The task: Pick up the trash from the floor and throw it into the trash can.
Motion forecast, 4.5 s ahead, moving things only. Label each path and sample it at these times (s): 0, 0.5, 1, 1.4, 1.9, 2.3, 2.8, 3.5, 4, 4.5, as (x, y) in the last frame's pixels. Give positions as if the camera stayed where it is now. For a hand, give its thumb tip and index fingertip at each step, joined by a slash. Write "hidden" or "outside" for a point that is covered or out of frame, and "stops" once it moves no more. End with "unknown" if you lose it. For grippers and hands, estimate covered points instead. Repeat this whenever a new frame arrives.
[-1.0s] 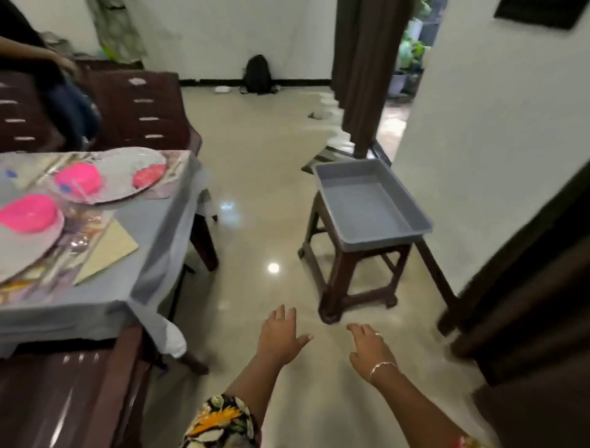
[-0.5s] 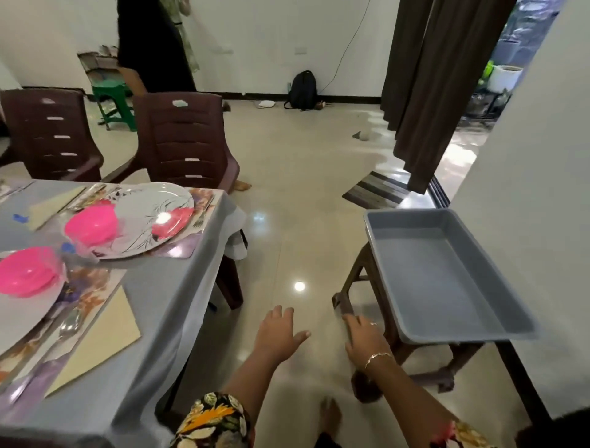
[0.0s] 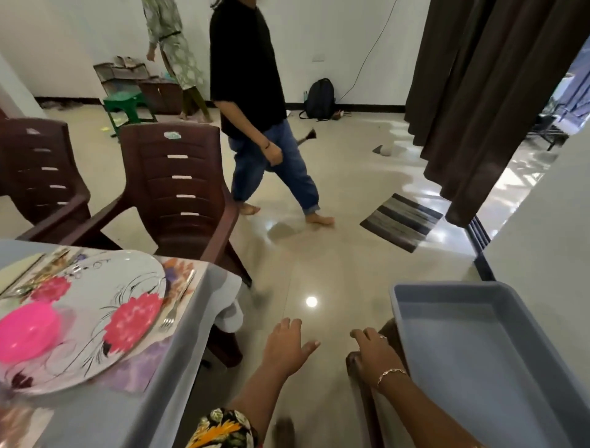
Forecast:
clear crumpled plastic wrapper: hidden hidden hidden (219, 255) (219, 255) (219, 255) (219, 255) (219, 256) (197, 242) (201, 205)
crumpled white paper ball: hidden hidden hidden (200, 224) (200, 224) (200, 224) (200, 224) (200, 224) (197, 230) (213, 188)
left hand: (318, 338)/(300, 321) (284, 242)/(274, 237) (271, 193)/(262, 194) (269, 155)/(259, 160) (223, 144)/(215, 152) (201, 153)/(195, 161) (209, 192)/(200, 201) (227, 255)/(213, 262) (203, 239)/(196, 246) (208, 202)/(205, 207)
right hand: (358, 351)/(349, 329) (313, 252)/(308, 243) (292, 193)/(286, 188) (292, 147)/(286, 145) (243, 132)/(236, 132) (216, 133)/(208, 136) (205, 170)/(198, 174) (215, 223)/(210, 226) (207, 228)/(198, 232) (213, 189)/(211, 188)

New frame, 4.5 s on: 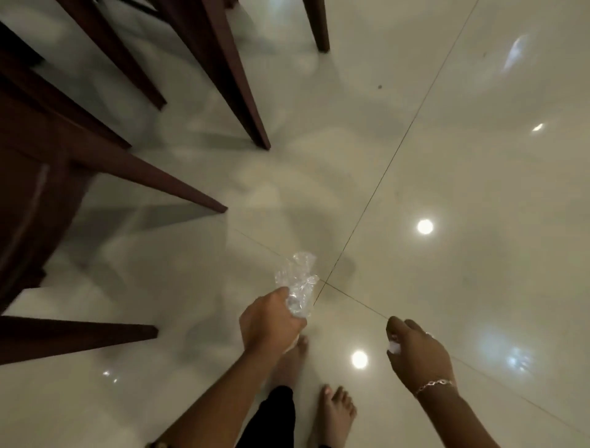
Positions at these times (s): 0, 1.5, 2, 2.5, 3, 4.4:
clear crumpled plastic wrapper: (297, 285) hidden hidden hidden hidden outside
crumpled white paper ball: (395, 345) hidden hidden hidden hidden outside

